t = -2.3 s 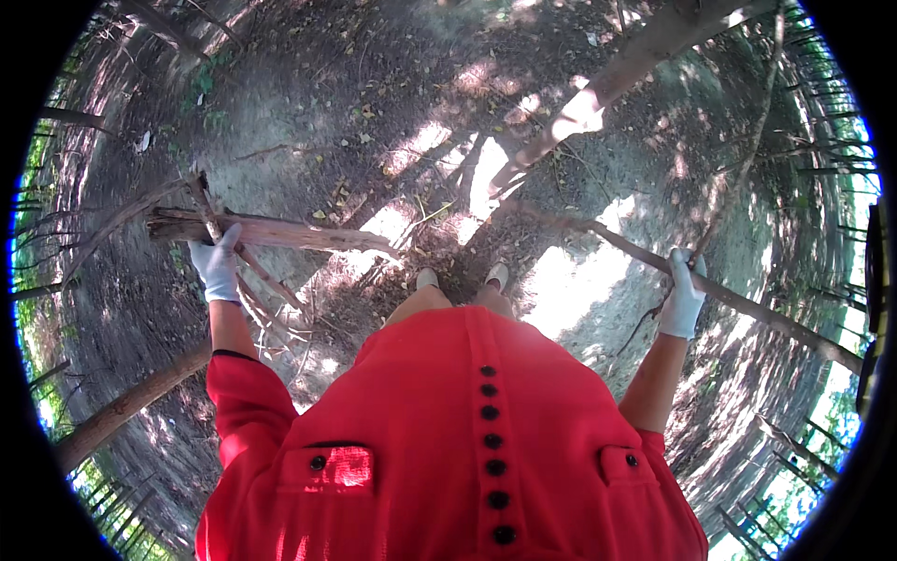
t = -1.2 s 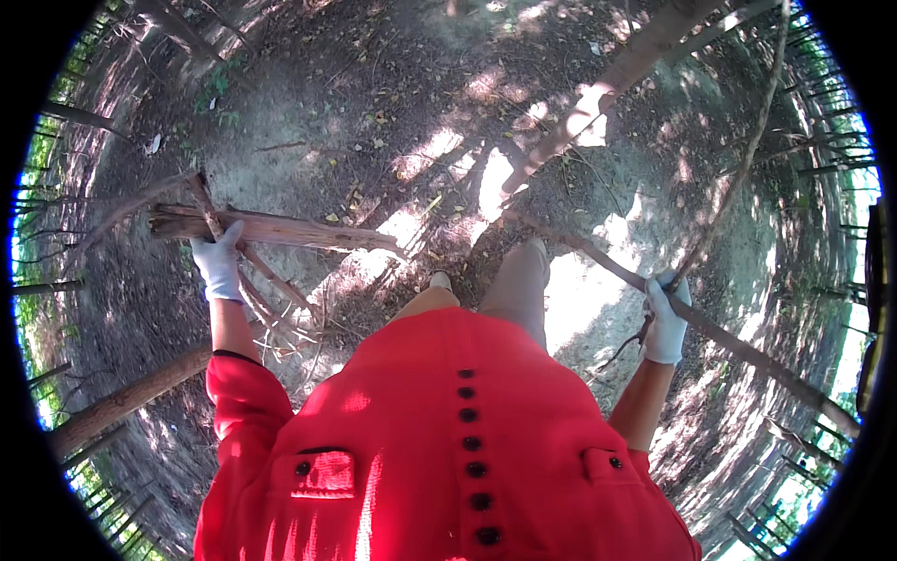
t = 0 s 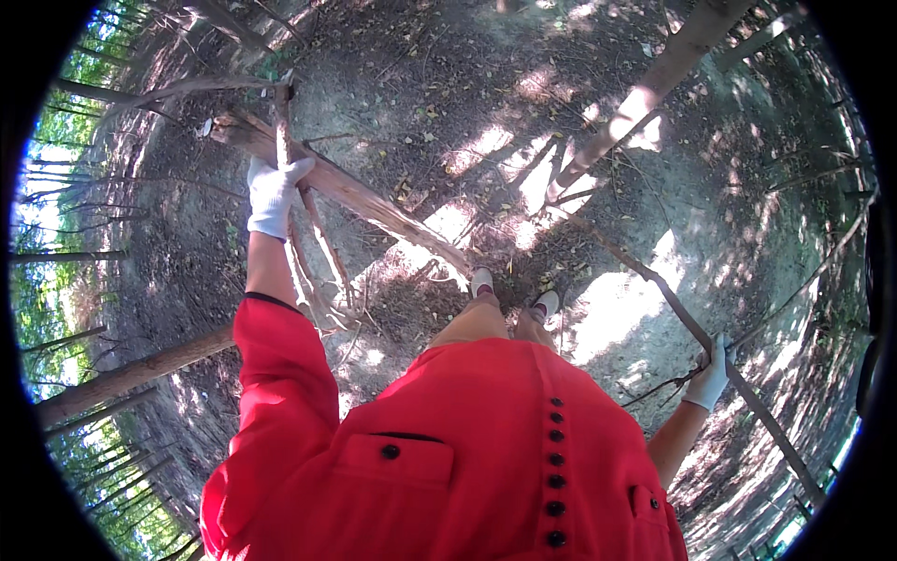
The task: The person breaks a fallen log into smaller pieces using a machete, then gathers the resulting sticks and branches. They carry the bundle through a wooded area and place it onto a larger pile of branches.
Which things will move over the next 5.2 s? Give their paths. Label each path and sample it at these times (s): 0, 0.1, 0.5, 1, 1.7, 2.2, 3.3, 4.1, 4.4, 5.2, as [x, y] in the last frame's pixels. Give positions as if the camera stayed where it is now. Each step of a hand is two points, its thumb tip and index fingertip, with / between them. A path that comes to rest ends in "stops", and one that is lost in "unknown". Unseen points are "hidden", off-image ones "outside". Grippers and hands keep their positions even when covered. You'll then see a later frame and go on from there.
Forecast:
bundle of sticks with split log: [315, 180] [324, 167] [425, 175] [453, 192] stops
long thick branch: [701, 337] [701, 338] [704, 340] [706, 357] [732, 316] [663, 178] [551, 148] [483, 302] [512, 305] [491, 306]
thin crooked branch: [785, 302] [786, 302] [785, 313] [667, 393] [718, 255] [656, 368] [465, 258] [420, 220] stops
left hand: [308, 161]/[289, 150] [322, 150]/[308, 138] [419, 148]/[395, 138] [509, 230]/[498, 223] [697, 301]/[701, 282] [681, 204]/[664, 194] [590, 173]/[576, 176] [470, 283]/[481, 286] [556, 295]/[563, 301] [508, 322]/[491, 318]
right hand: [721, 337]/[721, 336] [722, 336]/[722, 334] [724, 335]/[721, 339] [717, 346]/[715, 351] [727, 308]/[732, 298] [670, 409]/[667, 410] [496, 289]/[504, 273] [515, 264]/[502, 266] [512, 259]/[504, 260] [498, 264]/[496, 271]

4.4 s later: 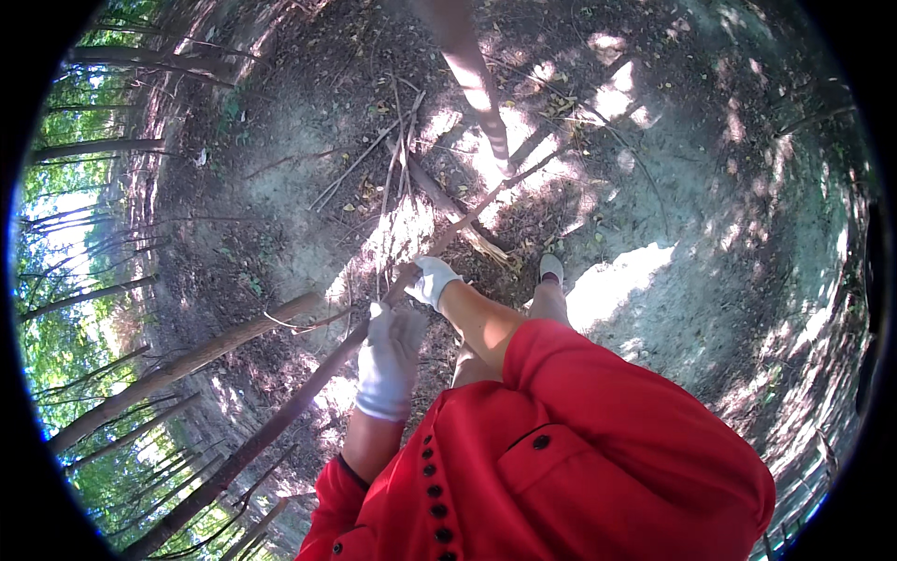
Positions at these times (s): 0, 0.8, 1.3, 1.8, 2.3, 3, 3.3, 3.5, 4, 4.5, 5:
long thick branch: [378, 309] [375, 306] [398, 345] [415, 329] [406, 303] [428, 271] [424, 284] [404, 286] [412, 273] [429, 218] [429, 218]
left hand: [377, 306]/[401, 308] [372, 325]/[363, 321] [370, 390]/[368, 396] [392, 414]/[393, 417] [383, 371]/[374, 368] [409, 287]/[401, 285] [400, 305]/[391, 303] [390, 303]/[381, 302] [354, 283]/[353, 283] [365, 196]/[360, 197] [343, 158]/[340, 155]
right hand: [415, 255]/[409, 257] [407, 260]/[406, 268] [404, 314]/[397, 313] [378, 319]/[382, 323] [420, 257]/[426, 257] [552, 151]/[558, 154] [542, 148]/[547, 147] [530, 150]/[536, 148] [471, 162]/[481, 164] [413, 183]/[414, 184] [401, 187]/[403, 189]

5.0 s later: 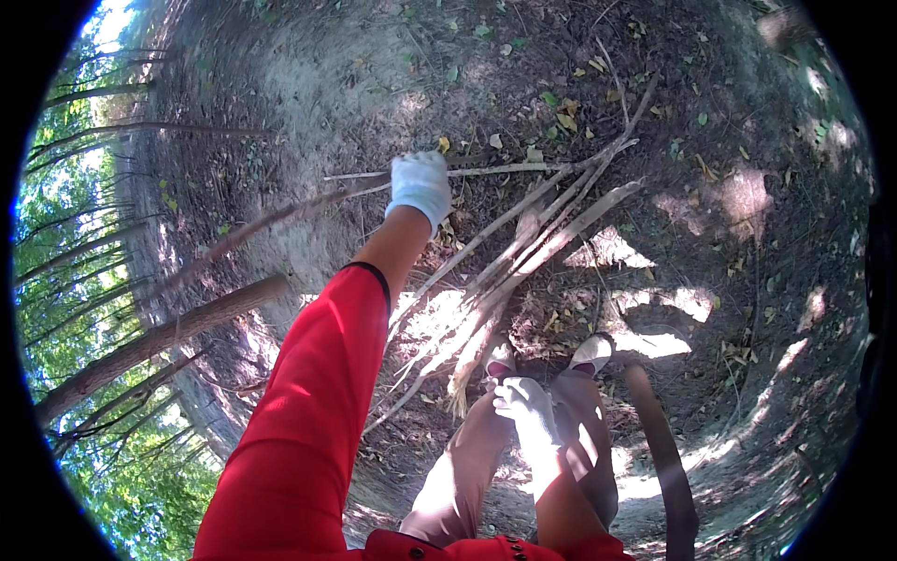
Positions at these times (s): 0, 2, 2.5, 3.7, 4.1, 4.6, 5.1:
bundle of sticks with split log: [507, 259] [509, 276] [511, 308] hidden hidden hidden hidden
long thick branch: [498, 292] [538, 280] [553, 316] hidden hidden hidden hidden
left hand: [437, 180]/[433, 160] [489, 274]/[485, 272] [489, 324]/[496, 308] unknown
right hand: [513, 390]/[510, 382] [514, 279]/[518, 278] [515, 313]/[513, 307] unknown

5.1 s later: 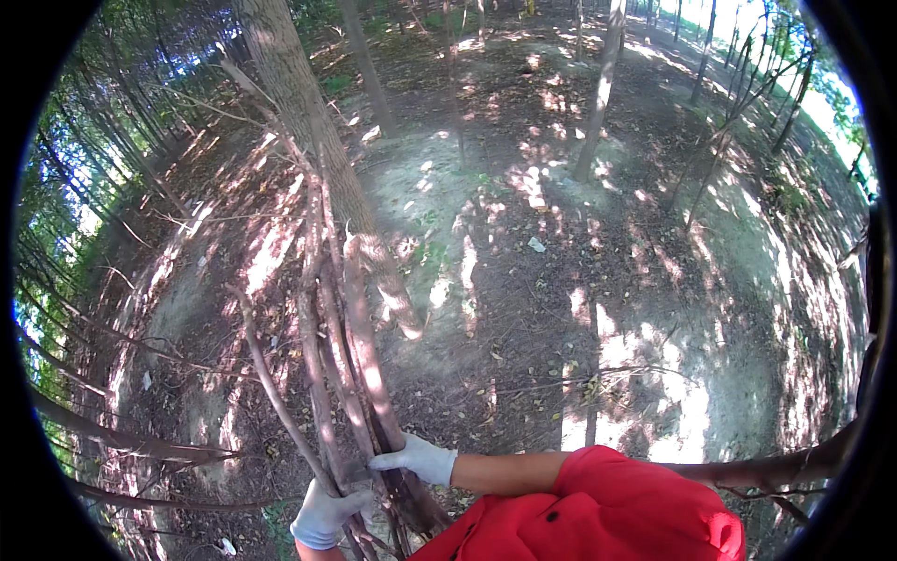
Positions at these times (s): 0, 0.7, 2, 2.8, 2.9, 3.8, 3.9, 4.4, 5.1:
bundle of sticks with split log: [348, 386] [400, 271] [462, 171] [509, 125] [509, 122] [493, 107] [494, 104] [508, 97] [492, 97]
left hand: [372, 493]/[365, 465] [462, 400]/[440, 382] [466, 204]/[464, 209] [535, 149]/[522, 152] [533, 149]/[522, 153] [519, 125]/[505, 135] [521, 121]/[506, 132] [532, 105]/[514, 118] [522, 92]/[507, 103]
right hand: [374, 461]/[361, 444] [451, 367]/[416, 365] [479, 180]/[470, 189] [525, 138]/[515, 146] [526, 135]/[517, 143] [523, 123]/[524, 139] [525, 119]/[523, 134] [531, 109]/[527, 120] [514, 116]/[510, 123]

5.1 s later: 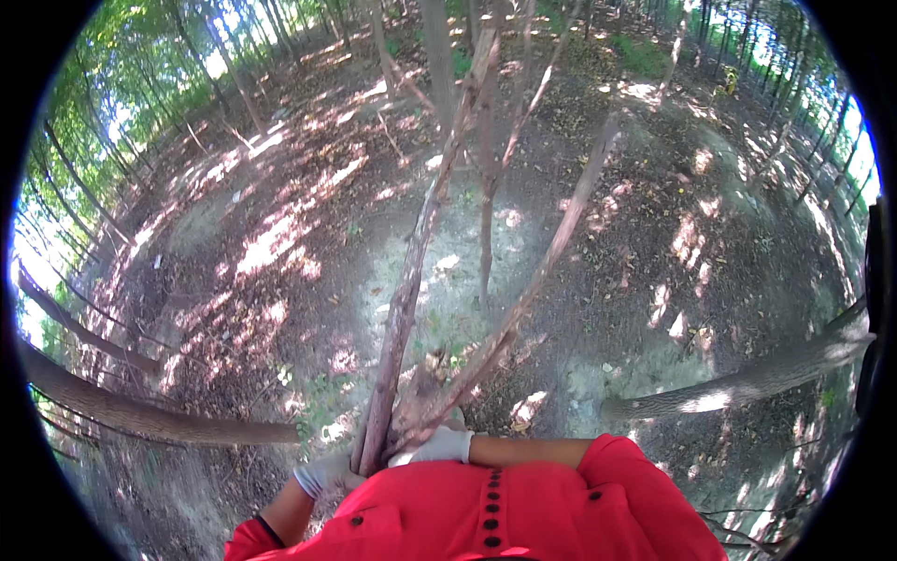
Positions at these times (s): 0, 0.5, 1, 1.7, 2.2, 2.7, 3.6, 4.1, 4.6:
bundle of sticks with split log: [409, 379] [390, 336] [438, 328] [599, 282] [612, 199] [630, 166] [689, 143] [684, 125] [702, 117]
left hand: [375, 486]/[391, 436] [351, 421]/[374, 390] [407, 436]/[417, 397] [573, 394]/[560, 363] unknown
right hand: [396, 457]/[387, 453] [366, 385]/[365, 369] [415, 402]/[416, 393] [574, 362]/[564, 350] [594, 241]/[583, 235] [618, 190]/[609, 187] [688, 153]/[680, 151] [686, 130]/[679, 132] [705, 122]/[698, 125]

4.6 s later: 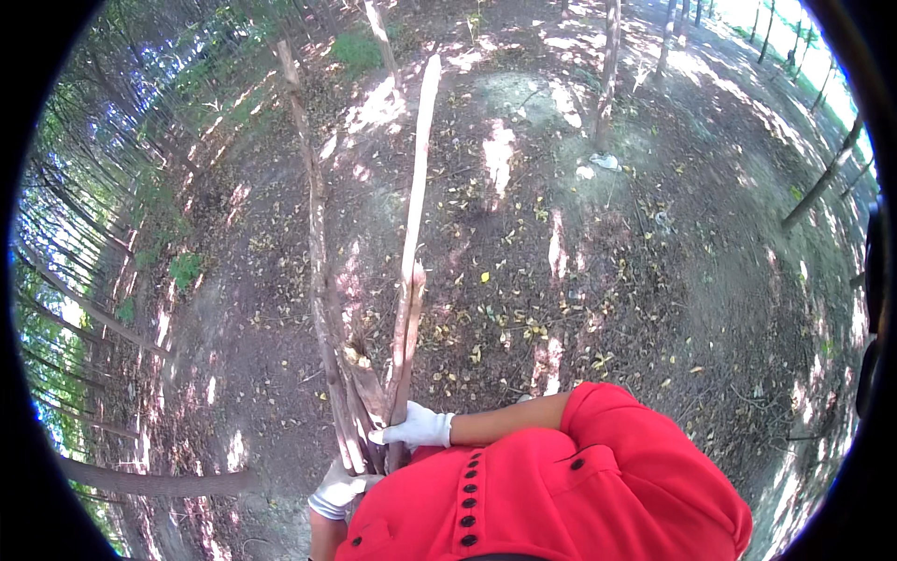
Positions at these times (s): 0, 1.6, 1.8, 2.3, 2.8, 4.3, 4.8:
bundle of sticks with split log: [367, 372] [454, 62] [464, 53] [474, 31] [496, 15] outside outside
left hand: [381, 477]/[377, 445] [459, 74]/[455, 80] [467, 65]/[462, 70] [471, 38]/[470, 44] [494, 15]/[491, 21] outside outside
right hand: [371, 437]/[369, 423] [455, 70]/[448, 75] [463, 58]/[457, 65] [470, 38]/[467, 43] [493, 18]/[489, 23] outside outside

